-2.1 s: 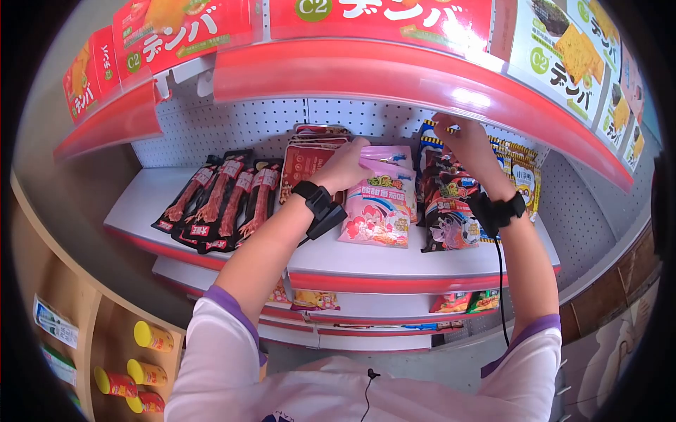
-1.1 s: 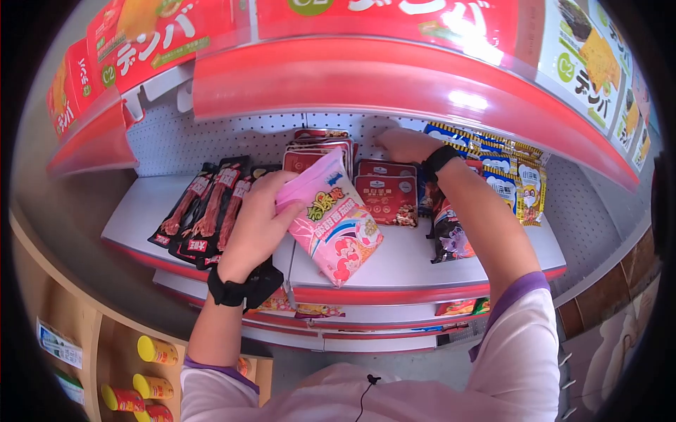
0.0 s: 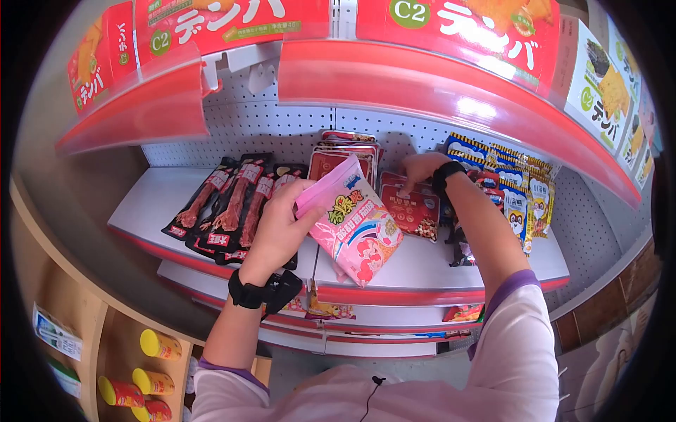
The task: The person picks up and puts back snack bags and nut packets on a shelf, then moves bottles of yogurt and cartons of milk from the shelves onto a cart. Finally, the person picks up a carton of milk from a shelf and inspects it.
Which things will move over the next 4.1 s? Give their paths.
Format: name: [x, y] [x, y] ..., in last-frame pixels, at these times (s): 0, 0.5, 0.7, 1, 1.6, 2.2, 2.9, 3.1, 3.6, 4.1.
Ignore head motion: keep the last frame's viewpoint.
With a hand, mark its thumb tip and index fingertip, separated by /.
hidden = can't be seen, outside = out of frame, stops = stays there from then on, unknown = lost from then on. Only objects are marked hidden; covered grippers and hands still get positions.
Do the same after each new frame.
pink snack bags: [351, 222] [355, 222] [361, 221] [389, 219] [411, 217] [417, 223] [413, 218] stops
bunch of red nut packets: [410, 206] [408, 179] [415, 169] [421, 175] [413, 156] stops
red nut packet: [327, 166] [327, 166] [327, 166] [327, 166] [327, 166] [327, 166] [338, 193] [342, 202] [338, 249] [338, 249]
red nut packet: hidden hidden hidden hidden hidden hidden hidden [355, 162] [348, 192] [347, 190]
left hand: [322, 210]/[319, 191] [326, 210]/[322, 191] [333, 204]/[330, 186] [366, 191]/[367, 173] [394, 184]/[395, 164] [409, 213]/[404, 160] [327, 185]/[328, 149] [332, 189]/[335, 154] [361, 187]/[350, 148] [346, 173]/[349, 151]
right hand: [402, 198]/[405, 178] [403, 154]/[400, 137] [412, 146]/[410, 130] [420, 146]/[412, 136] [439, 153]/[433, 143] [474, 197]/[469, 179] [435, 350]/[434, 341] [433, 347]/[433, 339] [431, 344]/[430, 336] [425, 345]/[424, 337]

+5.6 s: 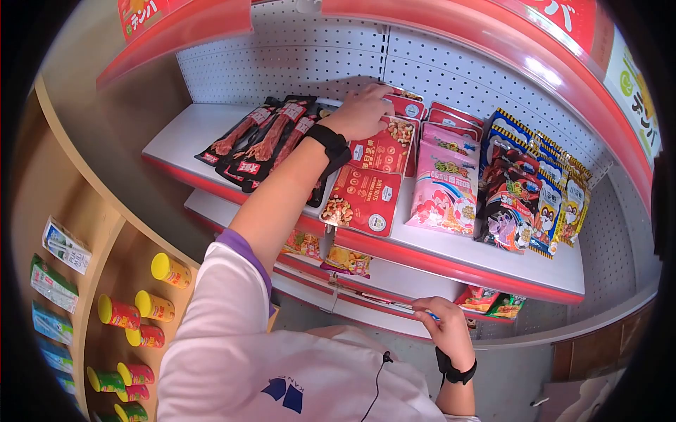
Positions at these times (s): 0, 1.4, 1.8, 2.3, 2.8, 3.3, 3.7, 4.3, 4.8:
red nut packet: [361, 200] [359, 200] [353, 195] [353, 187] [369, 168] [362, 195] [362, 186] [370, 197] [370, 201]
red nut packet: [382, 146] [374, 140] [375, 137] [383, 128] [369, 114] [357, 127] [363, 128] [362, 150] [362, 150]
left hand: [384, 123]/[389, 118] [350, 125]/[379, 105] [355, 125]/[368, 106] [364, 124]/[373, 112] [361, 127]/[375, 108] [378, 95]/[392, 85] [388, 108]/[401, 105] [346, 133]/[359, 119] [349, 125]/[360, 122]
right hand: [419, 313]/[419, 306] [391, 207]/[391, 187] [387, 207]/[389, 191] [391, 181]/[378, 172] [382, 143]/[382, 139] [364, 172]/[349, 161] [374, 168]/[352, 150] [374, 170]/[361, 156] [425, 133]/[415, 121]

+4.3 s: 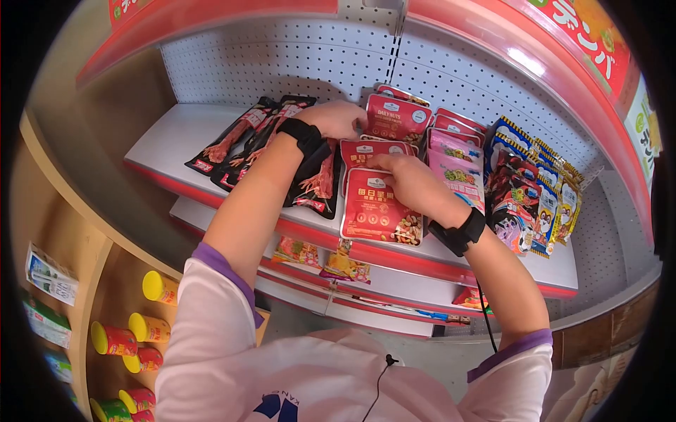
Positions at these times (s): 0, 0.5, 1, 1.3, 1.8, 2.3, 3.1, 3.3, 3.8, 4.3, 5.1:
red nut packet: hidden [380, 140] [379, 140] [385, 132] [387, 127] [389, 125] [387, 137] [384, 150] [387, 150] [392, 121] [397, 162]
red nut packet: [397, 119] [397, 119] [397, 117] [401, 113] [401, 109] [405, 99] [395, 118] [391, 142] [391, 142] [349, 131] [356, 147]
left hand: [354, 138]/[366, 123] [354, 129]/[365, 126] [360, 135]/[368, 130] [364, 123]/[368, 122] [362, 114]/[365, 115] [361, 109]/[366, 108] [359, 125]/[363, 115] [358, 155]/[362, 138] [370, 130]/[372, 130] [353, 114]/[360, 108] [373, 125]/[378, 122]
right hand: [387, 179]/[373, 164] [443, 143]/[433, 130] [425, 129]/[419, 121] [431, 110]/[428, 95] [428, 114]/[421, 107] [435, 99]/[431, 96] [423, 112]/[420, 110] [419, 150]/[416, 146] [417, 156]/[412, 154] [423, 103]/[419, 90] [406, 140]/[404, 110]

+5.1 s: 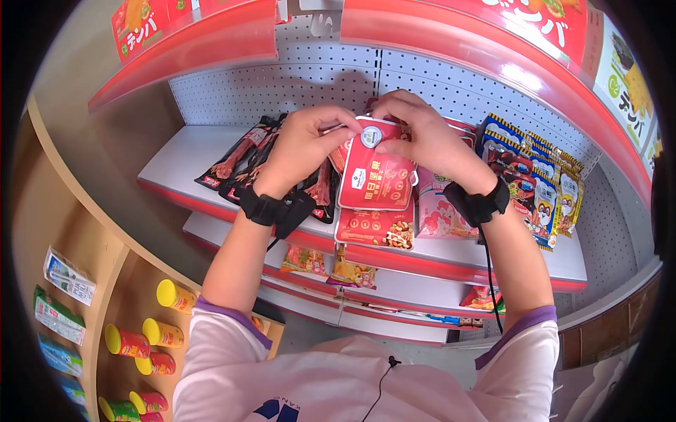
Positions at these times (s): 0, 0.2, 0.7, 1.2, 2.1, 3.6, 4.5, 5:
red nut packet: [377, 166] [385, 143] [439, 103] [394, 114] [370, 116] [381, 159] [378, 158] [384, 154]
red nut packet: [340, 156] [354, 113] [350, 121] [347, 109] [453, 147] [391, 123] [391, 129] [394, 116]
left hand: [352, 134]/[357, 131] [349, 124]/[357, 113] [317, 119]/[318, 102] [335, 118]/[323, 107] [396, 152]/[379, 110] [366, 156]/[363, 134] [377, 141]/[356, 142] [375, 141]/[369, 137]
right hand: [384, 145]/[379, 118] [402, 114]/[409, 101] [473, 88]/[471, 86] [436, 108]/[418, 101] [452, 146]/[427, 136] [419, 131]/[422, 111] [441, 271]/[444, 257] [461, 283]/[464, 271]

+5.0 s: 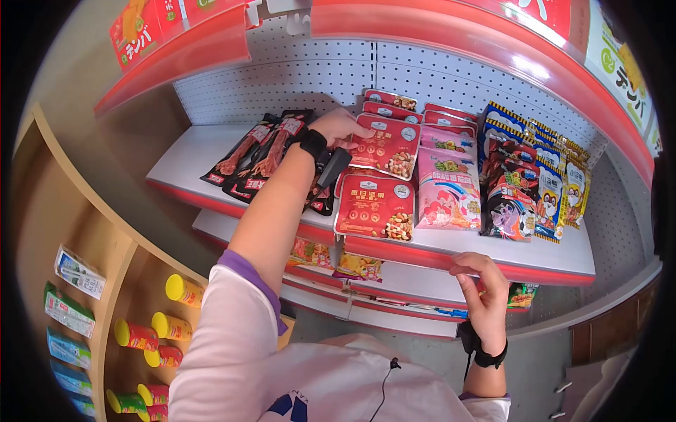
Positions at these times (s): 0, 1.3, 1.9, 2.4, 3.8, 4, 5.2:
red nut packet: [383, 146] [383, 131] stops
left hand: [373, 133]/[368, 130] [352, 350]/[371, 331] [384, 358]/[399, 347] outside outside outside outside
right hand: [460, 275]/[462, 263] [380, 335]/[383, 333] unknown

